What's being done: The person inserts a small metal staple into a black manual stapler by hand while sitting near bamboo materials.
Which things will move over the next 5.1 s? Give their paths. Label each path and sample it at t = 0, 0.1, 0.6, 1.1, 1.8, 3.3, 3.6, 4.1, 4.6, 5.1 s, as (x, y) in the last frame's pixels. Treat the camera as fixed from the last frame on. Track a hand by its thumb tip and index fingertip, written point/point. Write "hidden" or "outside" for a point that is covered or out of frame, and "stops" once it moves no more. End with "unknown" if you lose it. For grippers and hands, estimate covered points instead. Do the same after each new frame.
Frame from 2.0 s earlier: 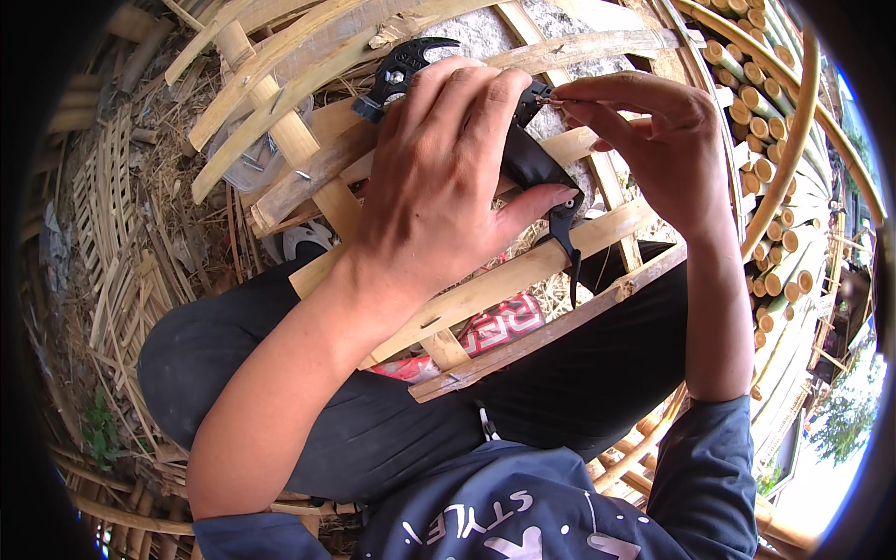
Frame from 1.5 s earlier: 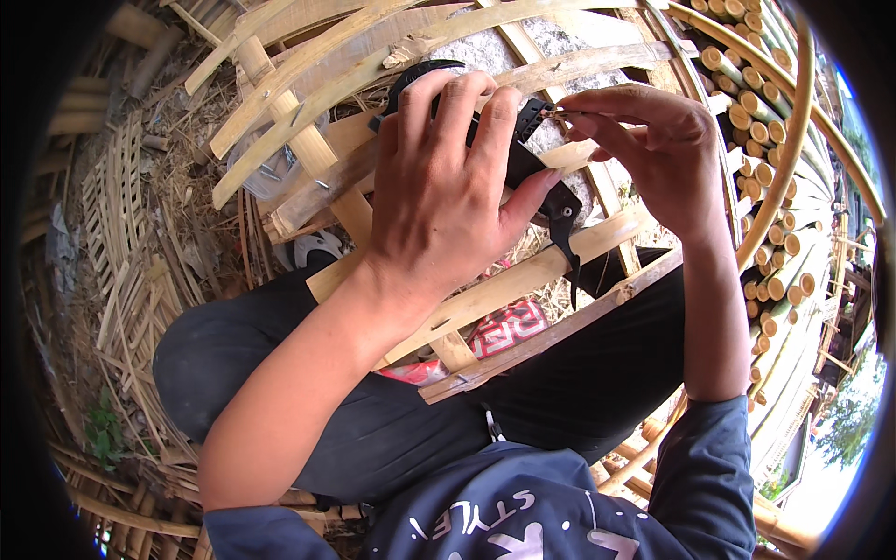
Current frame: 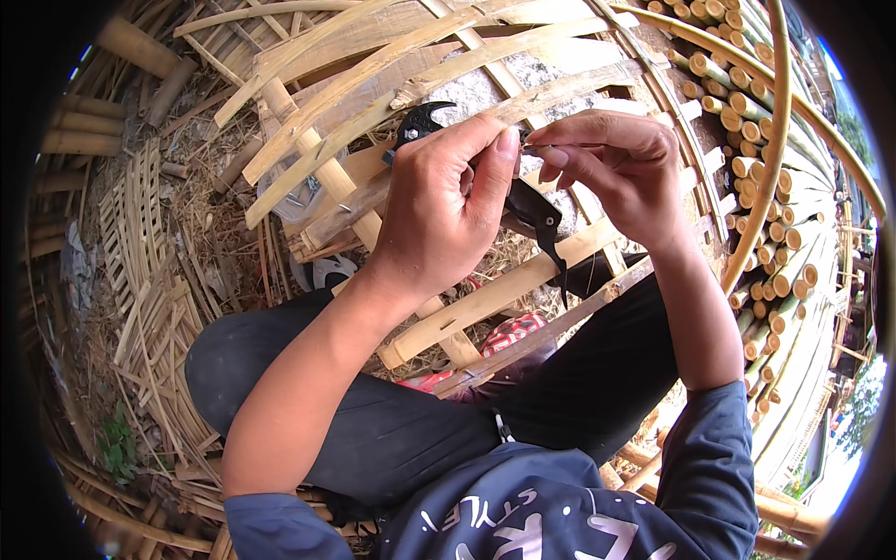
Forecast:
small metal staple pin: (531, 146) (527, 143) (528, 87) (515, 77) (527, 68) (504, 108) stops
left hand: (512, 134)/(499, 173) (504, 130)/(493, 170) (478, 108)/(478, 130) (477, 107)/(478, 130) (483, 113)/(489, 135) (493, 110)/(525, 115) (497, 94)/(537, 111) (488, 94)/(523, 104) stops
right hand: (544, 154)/(531, 141) (546, 151)/(533, 137) (541, 93)/(537, 81) (525, 84)/(524, 72) (533, 80)/(532, 64) (521, 130)/(518, 112) (527, 123)/(524, 107) stops

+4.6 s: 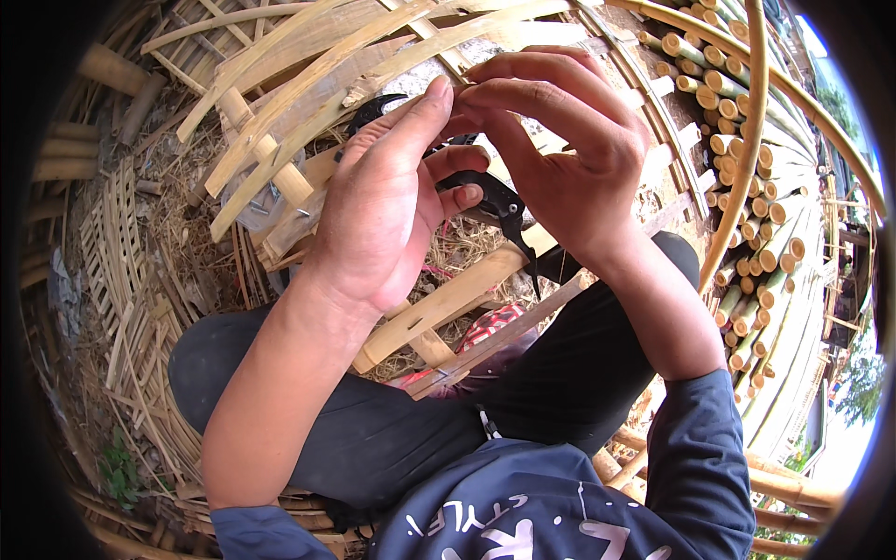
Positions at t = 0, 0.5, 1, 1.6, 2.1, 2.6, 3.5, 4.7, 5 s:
small metal staple pin: (456, 87) (459, 90) (473, 92) (490, 79) (471, 116) (477, 113) hidden hidden hidden
left hand: (436, 83)/(470, 82) (438, 81)/(470, 87) (440, 76)/(494, 102) (406, 83)/(480, 99) (334, 66)/(373, 70) (337, 56)/(371, 66) (459, 46)/(440, 37) (470, 54)/(439, 38) (478, 67)/(452, 43)
right hand: (488, 108)/(474, 88) (485, 107)/(477, 89) (487, 101)/(488, 86) (499, 91)/(488, 77) (480, 119)/(481, 106) (480, 118)/(480, 106) (483, 116)/(482, 105) (502, 107)/(497, 99) (500, 108)/(495, 103)

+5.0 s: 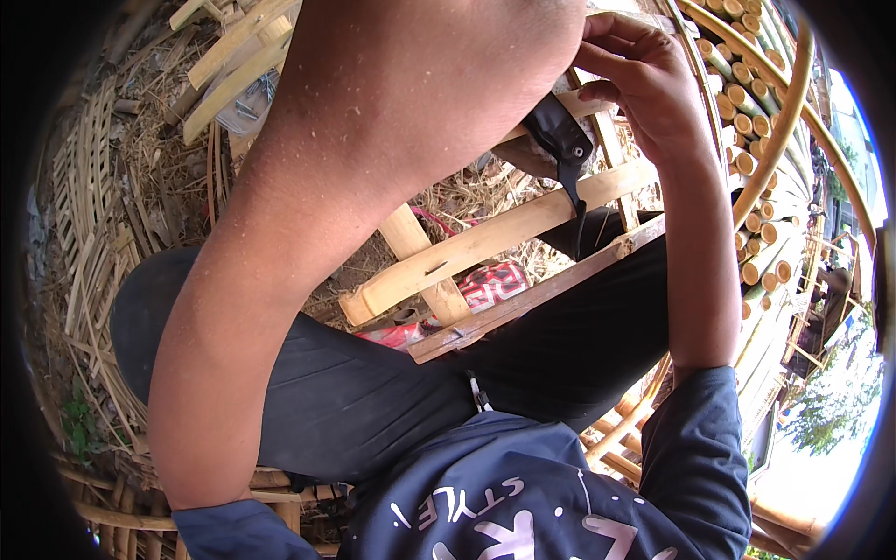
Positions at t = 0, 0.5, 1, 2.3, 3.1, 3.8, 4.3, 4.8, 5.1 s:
small metal staple pin: hidden hidden (548, 32) (542, 29) (536, 50) (539, 37) (541, 34) stops
left hand: outside (608, 5)/outside (522, 46)/(517, 27) (505, 42)/(512, 30) (516, 48)/(519, 35) (517, 41)/(520, 28) (517, 40)/(522, 25) (529, 39)/(545, 26) (536, 39)/(553, 28)
right hand: (568, 47)/(562, 41) (559, 44)/(559, 40) (566, 34)/(556, 37) (564, 22)/(538, 38) (557, 39)/(542, 41) (554, 36)/(542, 43) (557, 32)/(543, 39) stops

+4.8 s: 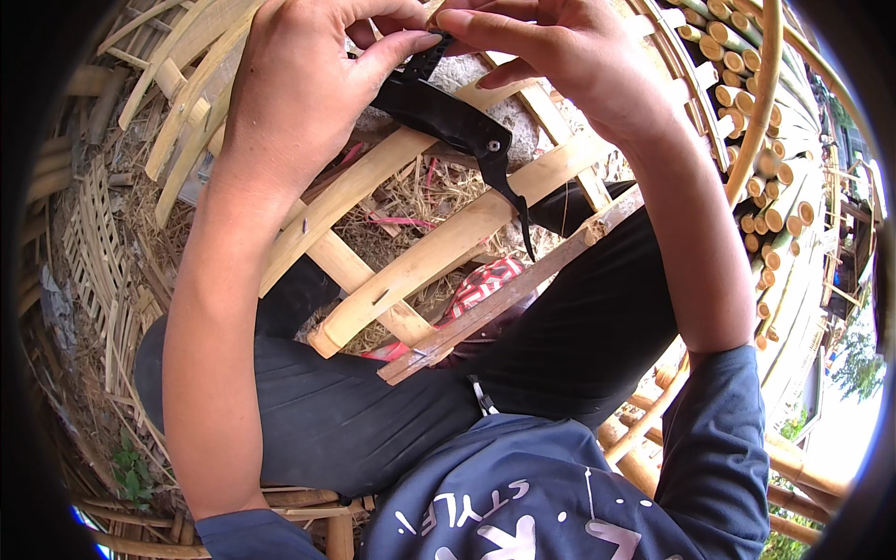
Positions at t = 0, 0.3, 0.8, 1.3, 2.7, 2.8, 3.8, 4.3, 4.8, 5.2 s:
left hand: (417, 38)/(428, 17) (423, 35)/(434, 17) (439, 37)/(438, 22) (424, 35)/(427, 20) (422, 37)/(432, 25) (417, 38)/(427, 25) (422, 34)/(430, 20) (417, 36)/(427, 22) (432, 38)/(443, 25) (428, 39)/(440, 21)
right hand: (441, 20)/(439, 32) (437, 16)/(438, 30) (446, 6)/(442, 23) outside/(439, 21) outside/(442, 13) outside/(439, 13) outside/(437, 13) outside/(442, 13) outside/(448, 19) outside/(430, 13)

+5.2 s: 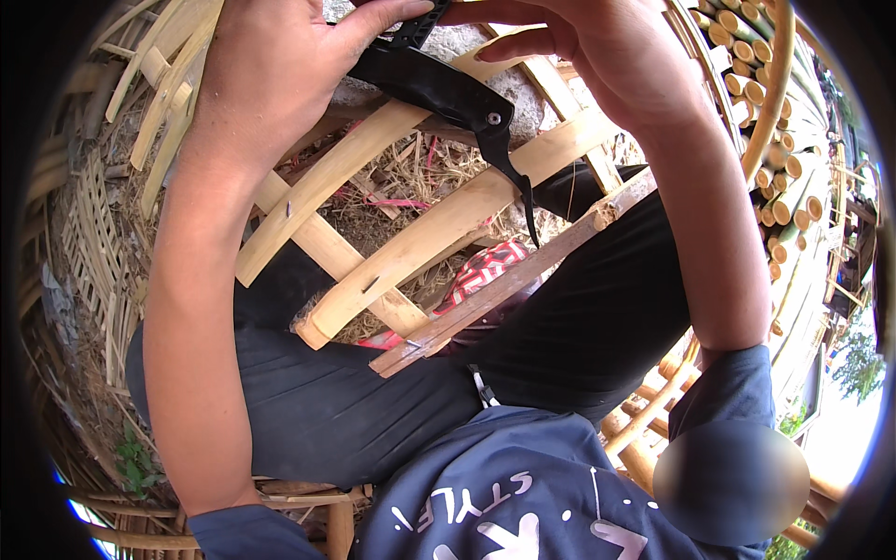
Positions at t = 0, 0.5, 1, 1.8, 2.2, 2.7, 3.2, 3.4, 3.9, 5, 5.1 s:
left hand: (424, 4)/outside (412, 12)/outside (430, 4)/outside (406, 24)/outside (433, 64)/(394, 9) (434, 63)/(398, 8) (435, 64)/(403, 6) (435, 62)/(407, 3) (462, 55)/(407, 11) (475, 57)/(403, 17) (478, 56)/(407, 14)
right hand: outside outside outside (454, 3)/outside (451, 15)/(445, 16) (465, 2)/(465, 9) outside/(454, 8) (439, 8)/(455, 11) (461, 12)/(455, 2) stops

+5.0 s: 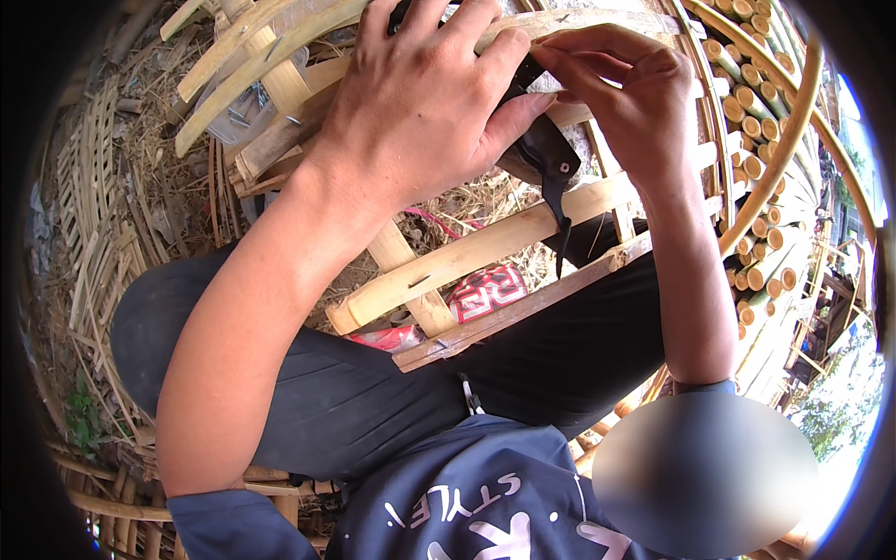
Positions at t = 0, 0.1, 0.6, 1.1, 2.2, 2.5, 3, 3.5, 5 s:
small metal staple pin: (532, 48) (532, 47) (533, 48) (538, 46) (545, 39) (545, 38) (530, 50) (536, 6) (545, 62)
left hand: (556, 106)/(502, 47) (559, 106)/(506, 45) (561, 108)/(507, 40) (557, 107)/(500, 48) (532, 64)/(522, 42) (515, 63)/(509, 42) (506, 54)/(506, 40) (510, 35)/(512, 15) (513, 1)/outside
right hand: (547, 58)/(542, 48) (548, 58)/(544, 47) (549, 59)/(544, 46) (560, 56)/(550, 42) (569, 36)/(552, 43) (566, 31)/(548, 43) (562, 53)/(542, 44) (565, 5)/(570, 2) (570, 66)/(563, 54)

